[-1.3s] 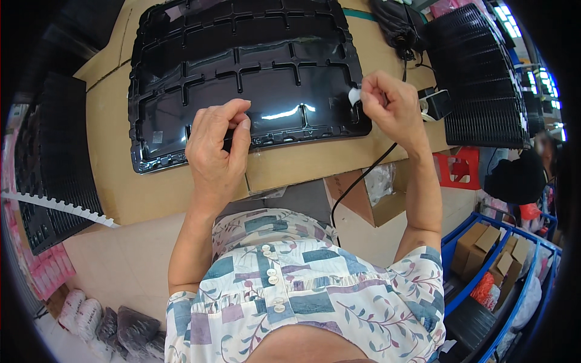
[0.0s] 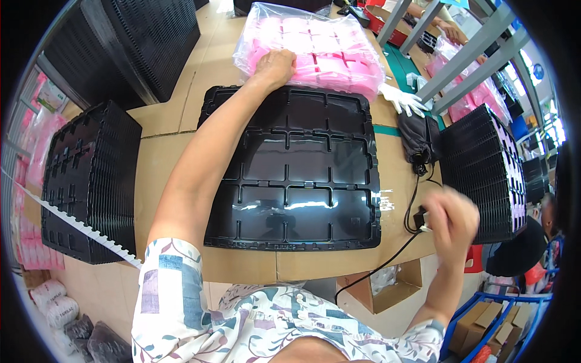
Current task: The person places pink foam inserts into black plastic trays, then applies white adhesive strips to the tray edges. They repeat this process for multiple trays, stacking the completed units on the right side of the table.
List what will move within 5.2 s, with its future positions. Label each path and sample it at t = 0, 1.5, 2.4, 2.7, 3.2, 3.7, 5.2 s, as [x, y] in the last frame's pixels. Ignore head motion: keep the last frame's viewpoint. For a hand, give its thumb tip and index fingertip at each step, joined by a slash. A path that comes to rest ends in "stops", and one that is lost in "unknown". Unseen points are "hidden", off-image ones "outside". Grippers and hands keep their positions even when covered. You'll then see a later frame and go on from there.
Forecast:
pink foam insert sheet with cross cutouts: [309, 50] [304, 51] [299, 74] [293, 107] [287, 145] [287, 157] [285, 156]
left hand: [294, 70]/[291, 68] [254, 68]/[259, 65] [229, 95]/[231, 92] [220, 127]/[221, 131] [206, 190]/[200, 169] [206, 206]/[207, 202] [201, 200]/[201, 196]
right hand: [429, 201]/[429, 199] [357, 75]/[335, 74] [360, 92]/[359, 90] [368, 136]/[361, 137] [367, 182]/[367, 179] [373, 190]/[379, 191] [367, 204]/[375, 195]

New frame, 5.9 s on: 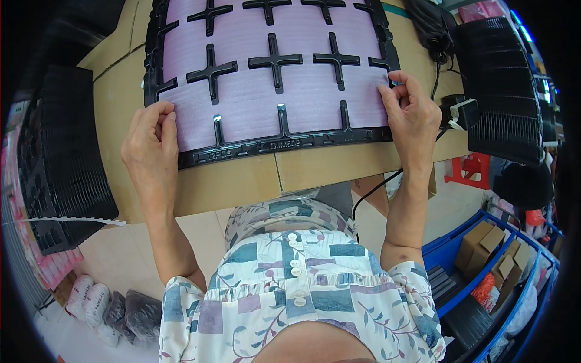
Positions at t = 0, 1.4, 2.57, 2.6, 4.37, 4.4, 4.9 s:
left hand: [168, 115]/[167, 110] [194, 130]/[184, 103] [224, 27]/[198, 2] [223, 27]/[198, 2] [188, 151]/[179, 131] [193, 150]/[185, 131] [172, 122]/[153, 94]
right hand: [386, 88]/[394, 78] [380, 127]/[388, 104] [346, 93]/[352, 76] [347, 88]/[354, 72] [392, 127]/[408, 98] [389, 126]/[405, 97] [396, 109]/[405, 94]

